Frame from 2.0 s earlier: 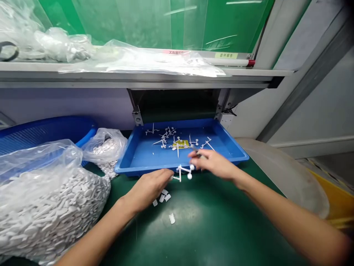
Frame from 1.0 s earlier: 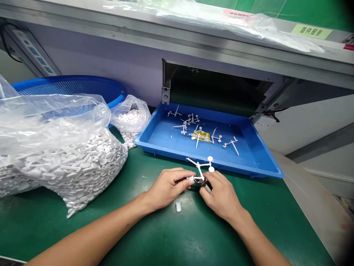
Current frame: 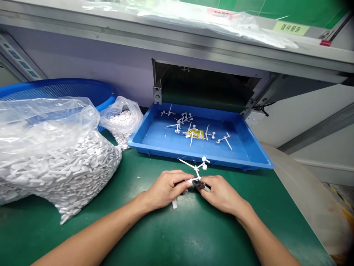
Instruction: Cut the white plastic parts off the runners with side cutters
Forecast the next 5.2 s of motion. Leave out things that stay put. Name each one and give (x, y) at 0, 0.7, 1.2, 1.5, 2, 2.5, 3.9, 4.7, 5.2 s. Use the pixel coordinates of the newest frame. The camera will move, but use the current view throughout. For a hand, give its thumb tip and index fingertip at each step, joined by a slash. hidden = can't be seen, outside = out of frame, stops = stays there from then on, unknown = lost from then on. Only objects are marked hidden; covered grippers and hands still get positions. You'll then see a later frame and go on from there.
side cutters: (199, 185) (206, 182) (222, 164) (213, 180) (214, 174) (206, 176) (205, 176) (205, 199) (196, 192)
white plastic runner: (196, 169) (194, 176) (213, 160) (203, 184) (198, 177) (204, 183) (187, 218) (194, 191) (188, 180)
left hand: (191, 183)/(197, 181) (193, 182)/(197, 182) (185, 184)/(189, 177) (201, 174)/(208, 169) (196, 169)/(197, 167) (199, 174)/(201, 172) (174, 220)/(177, 213) (196, 207)/(193, 202) (192, 201)/(190, 192)
right hand: (202, 188)/(203, 194) (199, 177)/(198, 178) (213, 170)/(213, 172) (208, 195)/(209, 196) (213, 180)/(209, 179) (207, 181)/(204, 180) (208, 183)/(208, 182) (203, 202)/(197, 199) (202, 199)/(196, 194)

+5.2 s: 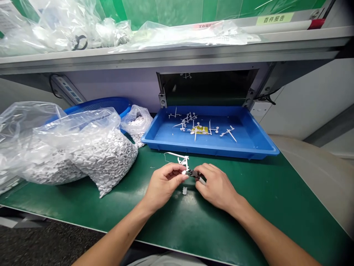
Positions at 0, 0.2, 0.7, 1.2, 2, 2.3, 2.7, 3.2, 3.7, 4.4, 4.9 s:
side cutters: (195, 174) (196, 175) (197, 173) (212, 162) (266, 144) (316, 143) (238, 145) (202, 164) stops
white plastic runner: (183, 160) (183, 161) (188, 157) (200, 162) (250, 142) (286, 150) hidden hidden hidden hidden hidden
white plastic runner: (181, 126) (181, 126) (181, 126) (181, 126) (181, 126) (181, 126) (182, 118) (198, 149) (200, 151) (199, 149) (202, 155)
left hand: (187, 176)/(187, 171) (187, 177)/(187, 171) (190, 172)/(192, 168) (146, 127)/(146, 120) (130, 118)/(137, 117) (175, 125)/(173, 125) (185, 123)/(181, 126) (192, 159)/(198, 154) (195, 162)/(199, 155) (194, 161)/(198, 160) (195, 161)/(199, 160)
right hand: (200, 180)/(195, 176) (200, 180)/(195, 176) (203, 178)/(201, 182) (212, 166)/(205, 160) (255, 146)/(254, 139) (304, 146)/(309, 138) (237, 148)/(231, 140) (205, 168)/(199, 165) (204, 168)/(200, 168) (206, 168)/(202, 167) (206, 169)/(207, 173)

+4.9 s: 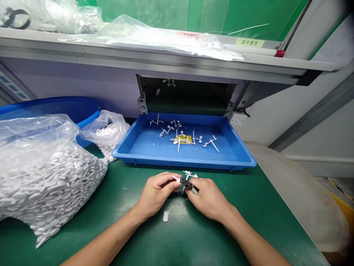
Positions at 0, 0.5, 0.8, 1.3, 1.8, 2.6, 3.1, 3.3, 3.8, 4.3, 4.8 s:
side cutters: (188, 185) (193, 186) (191, 186) (190, 181) (186, 182) (187, 186) (188, 186) (189, 187) (189, 187) (178, 208) (203, 171)
white plastic runner: (187, 178) (170, 221) (170, 221) (170, 221) (172, 191) (174, 168) (167, 172) (168, 172) (173, 192) (160, 212) (185, 189)
left hand: (179, 182)/(183, 180) (13, 149)/(23, 131) outside (23, 139)/(22, 130) unknown
right hand: (191, 190)/(192, 195) (191, 186)/(185, 173) (191, 186)/(186, 176) (186, 185)/(183, 173) (188, 186)/(182, 181) (189, 189)/(185, 187) (190, 190)/(186, 186) (190, 190)/(186, 187) (190, 189)/(185, 188) (183, 208)/(175, 209) (190, 187)/(189, 185)

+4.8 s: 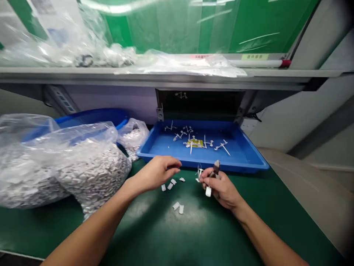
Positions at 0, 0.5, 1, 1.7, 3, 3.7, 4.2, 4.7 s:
side cutters: (216, 169) (216, 173) (204, 181) (204, 184) (241, 164) (235, 172) (214, 189) (206, 186)
white plastic runner: (201, 177) (201, 173) (196, 165) (200, 171) (234, 156) hidden hidden hidden
white plastic runner: (222, 146) (222, 146) (222, 146) (222, 146) (222, 146) (226, 142) (203, 166) (199, 166)
left hand: (179, 169)/(183, 168) (203, 188)/(203, 189) (191, 178)/(193, 174) (194, 182)/(197, 180) (188, 215)/(194, 191) (229, 143)/(226, 140) (202, 177)/(204, 173) (192, 181)/(197, 174)
right hand: (204, 183)/(203, 181) (205, 177)/(203, 176) (207, 185)/(202, 182) (207, 187)/(202, 186) (235, 168)/(233, 168) (232, 170)/(228, 163) (214, 190)/(206, 177) (210, 189)/(205, 187)

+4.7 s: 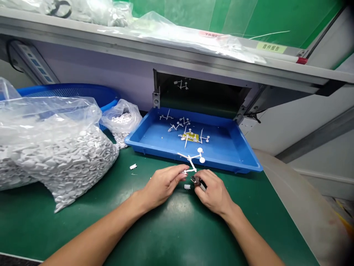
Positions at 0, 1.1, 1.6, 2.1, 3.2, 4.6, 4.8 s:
side cutters: (197, 182) (198, 184) (202, 175) (205, 168) (203, 177) stops
white plastic runner: (192, 160) (188, 167) (191, 178) (192, 174) (198, 180) (191, 202) (191, 202)
left hand: (183, 176)/(189, 169) (188, 183)/(195, 179) (176, 189)/(176, 181) (188, 172)/(190, 168) (193, 175)/(200, 169) (49, 119)/(78, 121) (176, 194)/(180, 189)
right hand: (200, 185)/(196, 183) (203, 188)/(201, 190) (204, 180)/(198, 173) (201, 171)/(202, 177) (200, 182)/(197, 178) (204, 179)/(203, 182) (205, 180)/(204, 182)

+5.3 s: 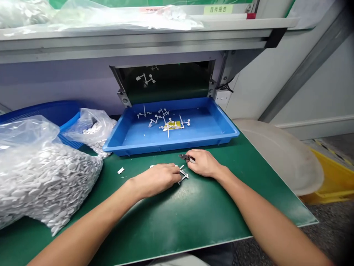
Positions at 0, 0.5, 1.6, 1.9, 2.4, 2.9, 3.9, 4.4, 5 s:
side cutters: (187, 157) (194, 145) (185, 159) (184, 159) (184, 161) (193, 150) (188, 139) (221, 133) (250, 127)
white plastic runner: (183, 174) (184, 163) (168, 145) (170, 147) (172, 148) (170, 148) (167, 146) hidden hidden
white plastic runner: (145, 79) (145, 79) (145, 79) (145, 79) (145, 79) (145, 79) (145, 79) (145, 79) (157, 79)
left hand: (178, 181)/(180, 185) (177, 161)/(183, 161) (173, 159)/(174, 154) (174, 161)/(178, 156) (175, 162)/(178, 157) (167, 155)/(170, 149) (73, 136)/(77, 128) (124, 133)/(131, 126) (154, 89)/(154, 94)
right hand: (191, 162)/(187, 162) (190, 151)/(187, 148) (186, 162)/(185, 163) (187, 162)/(183, 162) (188, 163)/(185, 163) (194, 155)/(192, 157) (175, 146)/(176, 141) unknown

